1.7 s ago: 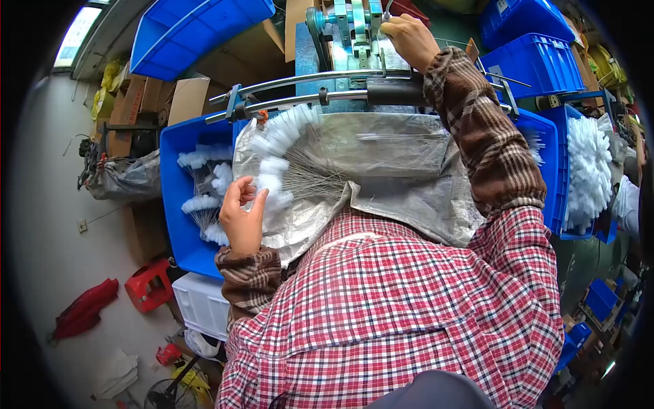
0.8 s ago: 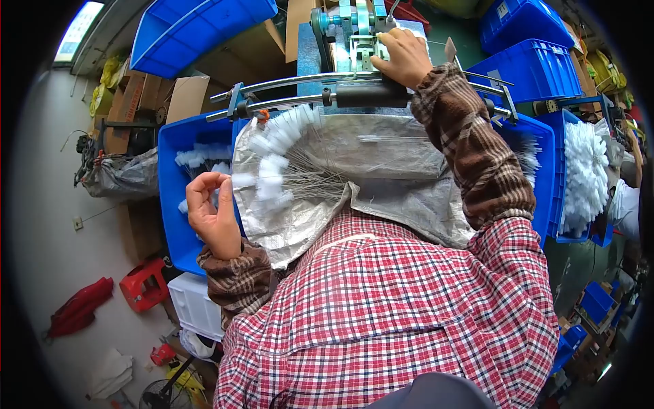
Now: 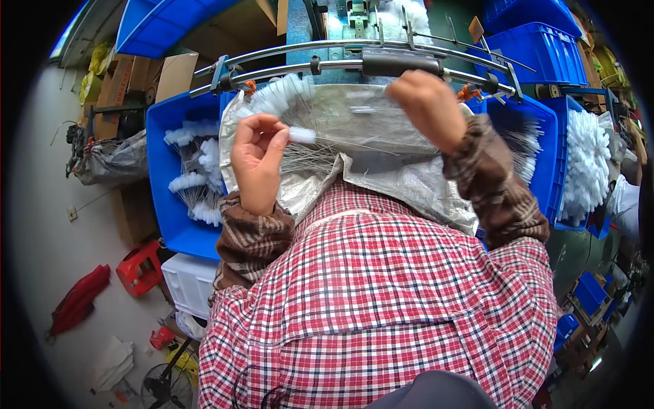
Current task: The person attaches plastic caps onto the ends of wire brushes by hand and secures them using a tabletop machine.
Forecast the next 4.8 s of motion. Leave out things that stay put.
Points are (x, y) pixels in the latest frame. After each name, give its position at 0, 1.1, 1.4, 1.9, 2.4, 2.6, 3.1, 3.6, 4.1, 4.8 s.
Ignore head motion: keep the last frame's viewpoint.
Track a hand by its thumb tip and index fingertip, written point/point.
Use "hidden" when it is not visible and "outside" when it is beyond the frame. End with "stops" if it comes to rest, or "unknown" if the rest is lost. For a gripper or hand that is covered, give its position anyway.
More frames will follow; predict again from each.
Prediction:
white-bristled wire brush: (329, 140) hidden hidden hidden hidden hidden (613, 101) (427, 28) (411, 14) (408, 13)

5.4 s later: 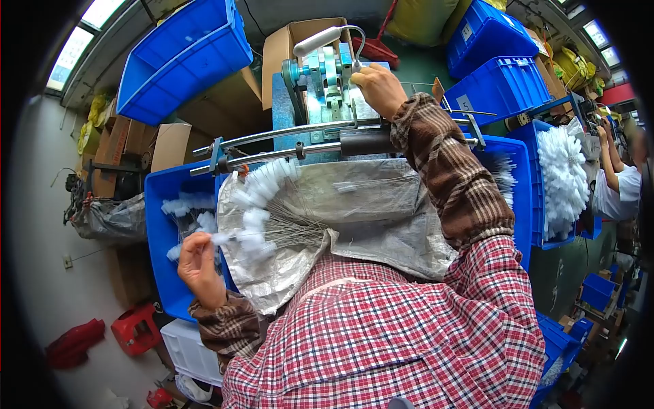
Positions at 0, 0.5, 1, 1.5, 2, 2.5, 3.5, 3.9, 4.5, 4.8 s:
white-bristled wire brush: (386, 82) (401, 84) (381, 83) (413, 78) (378, 178) hidden hidden hidden hidden hidden
white-bristled wire brush: (243, 234) (205, 239) (305, 215) (335, 213) (355, 198) (381, 80) (386, 79) (384, 79) (395, 81) (371, 81)
white-bristled wire brush: hidden hidden hidden hidden hidden hidden (249, 245) (242, 228) (295, 209) (310, 203)
sliding machine carriage with black grip: (372, 141) (372, 142) (347, 143) (372, 139) (372, 139) (372, 139) (372, 139) (372, 139) (364, 139) (335, 141)
left hand: (211, 244)/(208, 238) (167, 242)/(161, 234) (260, 197)/(254, 188) (294, 200)/(291, 192) (329, 194)/(324, 188) (286, 245)/(281, 228) (225, 256)/(219, 250) (203, 249)/(193, 243) (253, 215)/(245, 211) (268, 206)/(261, 203)
right hand: (361, 83)/(357, 83) (365, 105)/(374, 87) (346, 107)/(353, 90) (394, 81)/(389, 80) (364, 189)/(357, 179) (370, 91)/(366, 91) (359, 80)/(356, 80) (360, 80)/(355, 81) (360, 104)/(367, 83) (338, 106)/(344, 85)

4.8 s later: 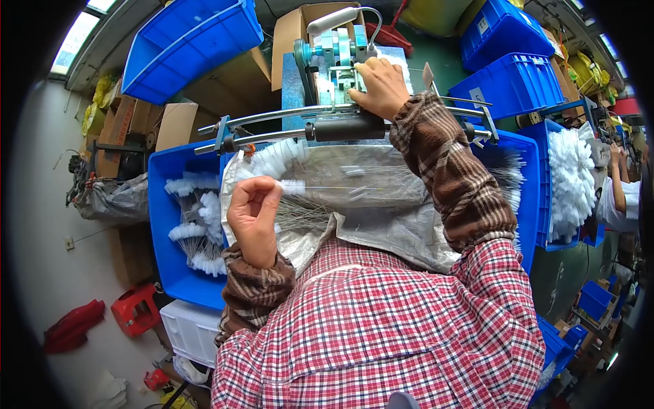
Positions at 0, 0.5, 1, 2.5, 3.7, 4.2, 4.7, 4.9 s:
white-bristled wire brush: (388, 69) (421, 64) (385, 159) hidden hidden hidden hidden hidden
white-bristled wire brush: (322, 188) (339, 188) (359, 176) (402, 68) (399, 67) (392, 63) (407, 72) (402, 71)
white-bristled wire brush: hidden hidden hidden (272, 224) (330, 202) (344, 213) (374, 200) (382, 195)
sliding machine carriage with black grip: (349, 127) (384, 126) stops
left hand: (278, 189)/(271, 186) (296, 186)/(290, 180) (327, 174)/(324, 168) (252, 235)/(249, 234) (297, 223)/(295, 220) (322, 224)/(323, 219) (347, 210)/(347, 209) (360, 205)/(361, 205)
right hand: (354, 91)/(360, 70) (399, 63)/(398, 62) (371, 168)/(368, 161) (376, 67)/(372, 70) (374, 66)/(372, 69) (369, 69)/(365, 68) (370, 79)/(385, 72) (370, 83)/(380, 72)

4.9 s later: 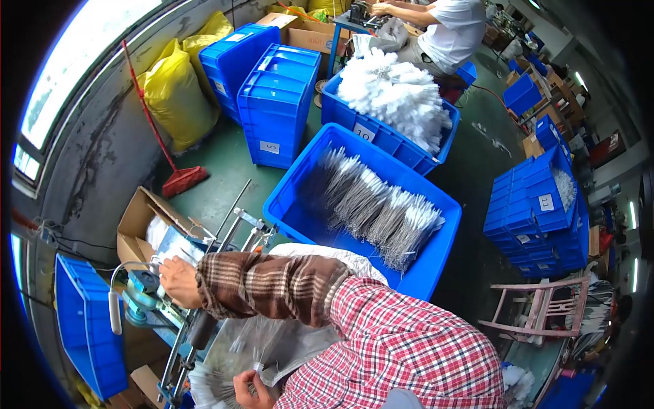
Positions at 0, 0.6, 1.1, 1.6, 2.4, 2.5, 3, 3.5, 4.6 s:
white-bristled wire brush: (179, 261) (177, 266) (175, 264) (179, 251) (183, 250) (181, 253) (179, 260) (177, 245) hidden
white-bristled wire brush: (257, 354) hidden hidden (253, 349) (232, 365) (231, 367) (232, 377) (230, 373) (177, 257)
sliding machine carriage with black grip: (201, 330) (201, 330) (201, 330) (203, 318) (209, 299) (207, 303) (206, 308) (211, 300) (211, 300)
left hand: (253, 375)/(253, 376) (263, 345)/(261, 345) (263, 347)/(262, 346) (247, 368)/(243, 367) (236, 386)/(231, 386) (233, 388)/(229, 387) (227, 395)/(222, 392) (220, 390)/(216, 387) (221, 407)/(213, 405)
right hand: (175, 297)/(170, 282) (173, 293)/(168, 283) (172, 294)/(169, 285) (180, 297)/(166, 277) (185, 281)/(180, 267) (184, 284)/(175, 268) (182, 291)/(174, 275) (175, 260)/(175, 258) (169, 273)/(169, 272)

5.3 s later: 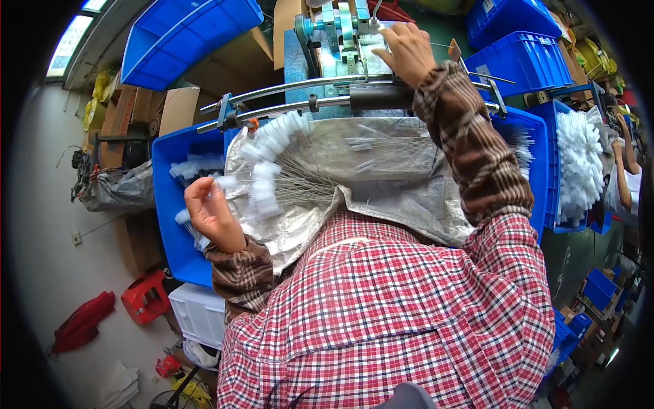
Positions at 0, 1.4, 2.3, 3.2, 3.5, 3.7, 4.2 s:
white-bristled wire brush: (417, 42) (445, 79) hidden hidden hidden hidden hidden
white-bristled wire brush: (247, 182) (354, 155) (387, 152) (369, 154) (375, 156) (375, 157) (423, 41)
left hand: (214, 185)/(208, 178) (313, 146)/(309, 136) (368, 153)/(370, 147) (354, 150)/(352, 143) (360, 157)/(356, 155) (358, 163)/(357, 159) (283, 178)/(278, 167)
right hand: (376, 49)/(383, 32) (422, 84)/(414, 76) (391, 164)/(389, 154) (379, 164)/(379, 157) (379, 163)/(380, 157) (378, 162)/(381, 158) (398, 51)/(400, 50)

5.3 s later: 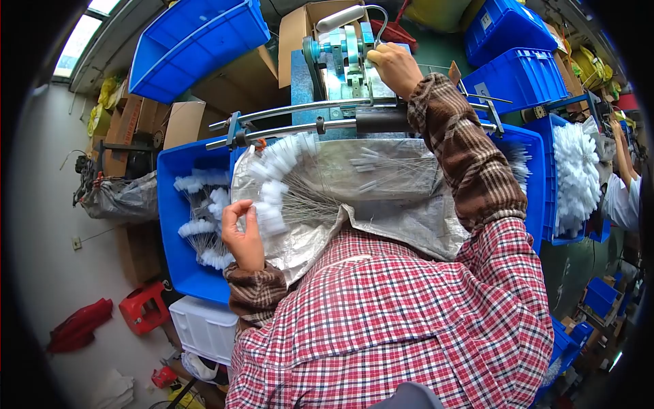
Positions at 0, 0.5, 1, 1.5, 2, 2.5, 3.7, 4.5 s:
white-bristled wire brush: (403, 60) (420, 67) (395, 64) (429, 63) (417, 141) hidden hidden hidden
white-bristled wire brush: (278, 210) (262, 203) (282, 184) (339, 184) (366, 173) (410, 65) (427, 67) (426, 64)
white-bristled wire brush: hidden hidden hidden hidden hidden hidden (263, 187) (329, 178)
sliding machine carriage with black grip: (390, 121) (390, 120) (358, 123) (394, 119) stops
left hand: (251, 209)/(249, 203) (224, 203)/(215, 198) (234, 187)/(222, 181) (298, 172)/(290, 164) (337, 163)/(329, 154) (290, 176)/(280, 159) (226, 189)/(220, 183) (291, 171)/(283, 163)
right hand: (379, 60)/(374, 61) (381, 86)/(392, 65) (360, 85)/(367, 72) (403, 64)/(400, 61) (403, 147)/(397, 143) (391, 73)/(390, 75) (386, 84)/(399, 67) (402, 62)/(400, 59)

